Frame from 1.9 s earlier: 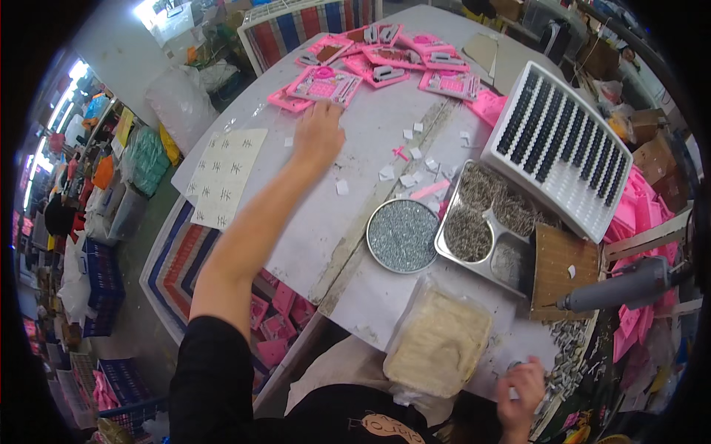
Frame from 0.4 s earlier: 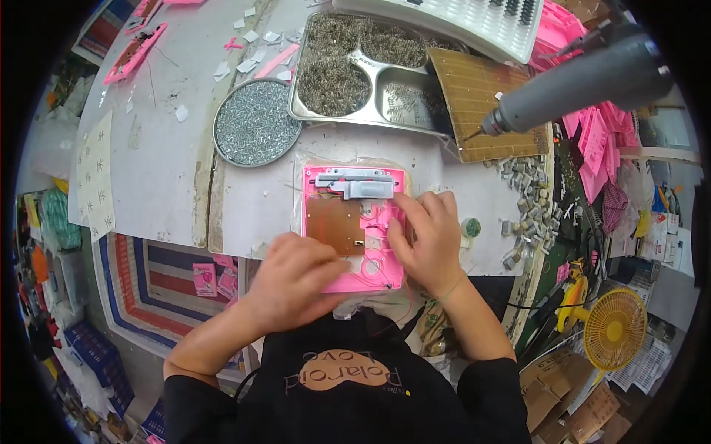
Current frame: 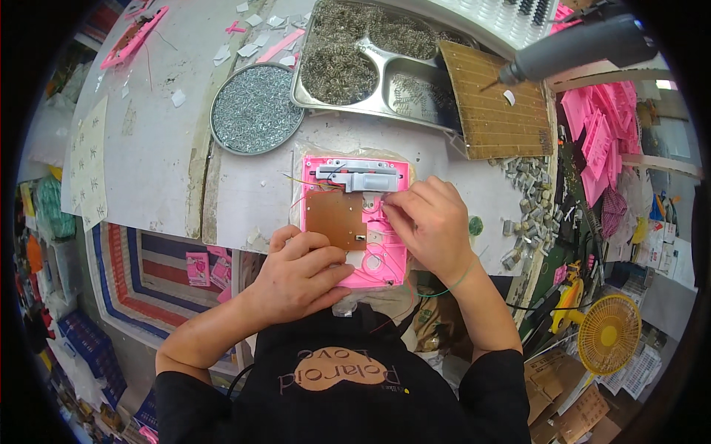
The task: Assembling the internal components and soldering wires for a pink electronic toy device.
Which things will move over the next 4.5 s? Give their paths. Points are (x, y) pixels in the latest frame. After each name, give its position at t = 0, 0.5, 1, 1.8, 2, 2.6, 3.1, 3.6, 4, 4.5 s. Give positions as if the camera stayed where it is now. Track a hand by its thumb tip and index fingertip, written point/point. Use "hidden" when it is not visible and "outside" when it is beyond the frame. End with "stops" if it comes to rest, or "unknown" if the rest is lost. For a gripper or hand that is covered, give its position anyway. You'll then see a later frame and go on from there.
small round black speaker: hidden hidden hidden hidden hidden hidden (514, 0) (372, 260) (377, 263) (378, 264)
left hand: (342, 291)/(346, 271) (362, 244)/(360, 218) (362, 252)/(370, 217) (298, 290)/(292, 290) (316, 320)/(309, 316) (307, 294)/(312, 285) (308, 295)/(313, 285) (307, 293)/(312, 282) (304, 294)/(312, 281) (371, 104)/(374, 94)
right hand: (389, 210)/(394, 204) (381, 214)/(381, 209) (392, 284)/(413, 211) (323, 296)/(318, 268) (318, 295)/(316, 276) (501, 88)/(500, 83) (518, 0)/outside (384, 268)/(382, 260) (383, 278)/(381, 265) (449, 252)/(458, 238)

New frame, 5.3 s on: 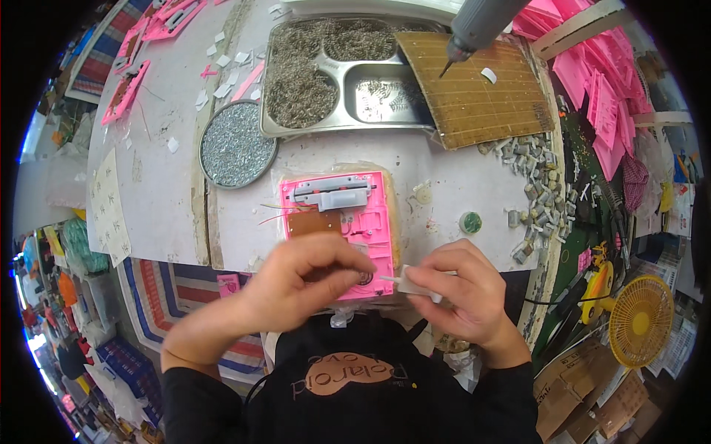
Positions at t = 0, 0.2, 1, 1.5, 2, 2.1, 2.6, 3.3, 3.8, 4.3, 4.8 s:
white plastic button piece: (416, 284) (382, 290) (441, 283) (418, 260) (368, 250) (370, 251) stops
small silver motor: hidden hidden hidden hidden hidden hidden (494, 205) (445, 222) (490, 269) (496, 282) (499, 281)
left hand: (353, 270)/(364, 262) (349, 290)/(359, 287) (362, 244)/(368, 234) (372, 238)/(366, 239) (343, 240)/(345, 231) (345, 245)/(347, 236) (340, 272)/(357, 259) (445, 235)/(438, 223) (519, 188)/(503, 182) (518, 99)/(516, 96) (526, 97)/(527, 81)
right hand: (414, 291)/(410, 268) (401, 303)/(384, 287) (446, 297)/(434, 270) (417, 277)/(427, 254) (385, 261)/(377, 245) (382, 262)/(377, 244) (480, 204)/(485, 193) (446, 249)/(457, 228) (488, 285)/(496, 280) (495, 303)/(505, 294) (497, 298)/(509, 289)

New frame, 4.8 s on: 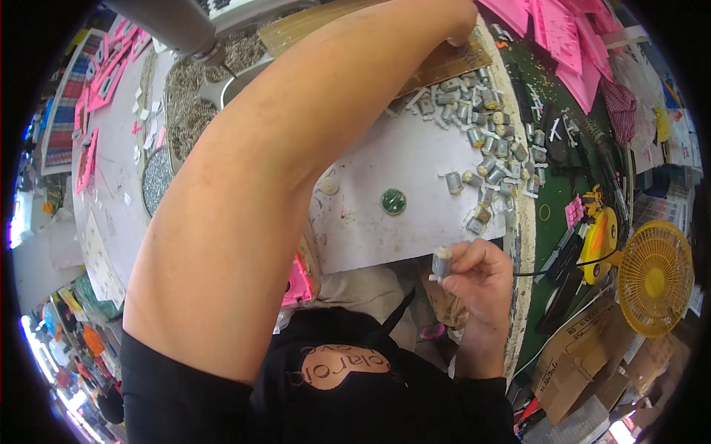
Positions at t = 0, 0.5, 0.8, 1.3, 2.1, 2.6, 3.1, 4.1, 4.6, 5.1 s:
pink toy casing with circuit board: (298, 280) (298, 280) (298, 280) (298, 280) (298, 280) (298, 280) (298, 280) (265, 247) (255, 254) (255, 254)
small silver motor: (441, 263) (428, 202) (427, 188) (402, 197) (300, 280) (299, 291) (294, 305) (289, 237) (284, 229) hidden
left hand: (450, 37)/(450, 20) (456, 22)/(454, 18) (449, 8)/(443, 5) (262, 283)/(268, 276) (298, 296)/(281, 263) (293, 294)/(275, 285) (289, 306)/(276, 296) (271, 283)/(268, 271) (235, 249)/(225, 242) (252, 266)/(243, 265)
right hand: (442, 283)/(456, 271) (430, 220)/(441, 211) (430, 206)/(433, 164) (413, 207)/(400, 184) (311, 298)/(297, 259) (305, 289)/(295, 252) (308, 310)/(282, 300) (303, 246)/(290, 225) (297, 236)/(289, 219) (257, 248)/(245, 240)

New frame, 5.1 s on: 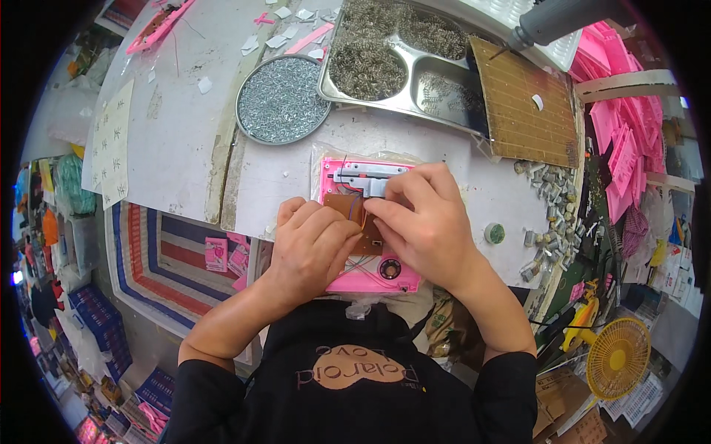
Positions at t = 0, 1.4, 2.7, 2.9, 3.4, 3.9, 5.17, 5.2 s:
black-handled soldering iron: hidden hidden (609, 272) (614, 301) (539, 253) (444, 206) (479, 280) (479, 280)
left hand: (353, 235)/(353, 231) (329, 215)/(323, 200) (397, 216)/(404, 210) (395, 216)/(399, 208) (385, 227)/(385, 222) (395, 223)/(394, 219) (393, 229)/(399, 220) (393, 229)/(399, 220)
right hand: (383, 222)/(380, 208) (406, 221)/(412, 211) (610, 284)/(604, 276) (614, 312)/(610, 301) (546, 288)/(546, 249) (408, 221)/(436, 181) (463, 278)/(473, 262) (462, 278)/(474, 262)

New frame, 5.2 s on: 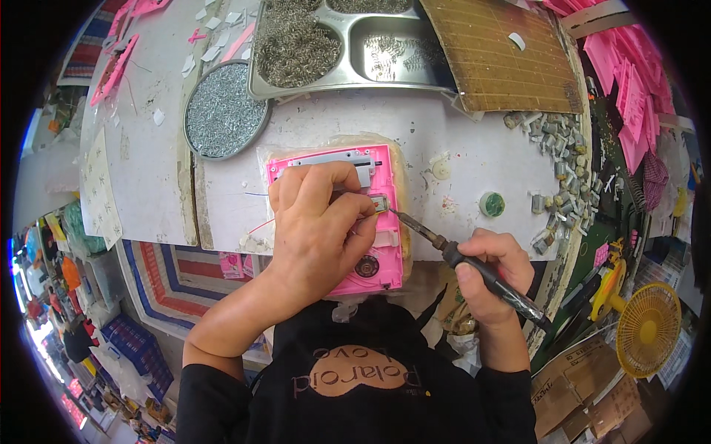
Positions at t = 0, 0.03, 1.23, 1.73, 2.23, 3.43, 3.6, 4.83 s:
black-handled soldering iron: (472, 268) (472, 267) (480, 270) (471, 269) (470, 270) (490, 266) stops
right hand: (452, 267)/(463, 247) (451, 267)/(463, 246) (459, 270)/(471, 250) (449, 267)/(458, 248) (446, 270)/(456, 251) (468, 270)/(483, 244) (466, 270)/(482, 245) (462, 269)/(476, 246)

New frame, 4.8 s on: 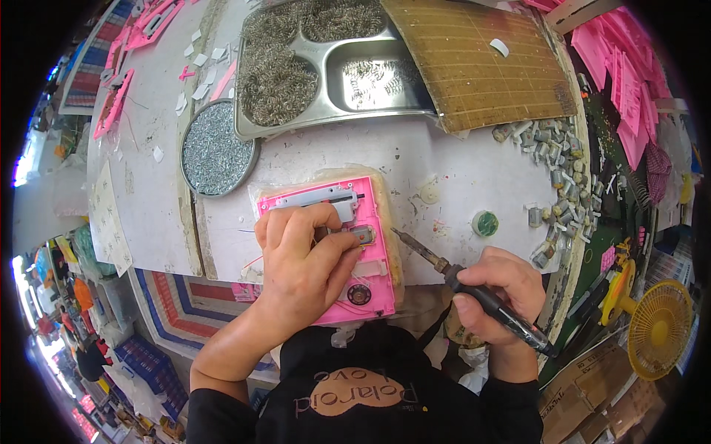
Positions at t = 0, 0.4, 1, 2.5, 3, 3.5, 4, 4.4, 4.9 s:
black-handled soldering iron: (473, 291) (463, 289) (445, 289) (392, 221) (342, 199) (341, 196) (398, 205) (420, 267) (401, 290)
left hand: (352, 252)/(352, 242) (352, 244)/(353, 233) (353, 244)/(353, 235) (317, 231)/(313, 227) (320, 230)/(321, 221) (313, 231)/(320, 230) (319, 239)/(312, 236) (318, 244)/(312, 238) (315, 239)/(306, 238)
right hand: (451, 295)/(463, 273) (438, 294)/(450, 271) (425, 292)/(433, 273) (369, 254)/(368, 196) (323, 222)/(308, 167) (323, 221)/(307, 164) (368, 232)/(373, 187) (401, 279)/(417, 253) (387, 290)/(385, 279)

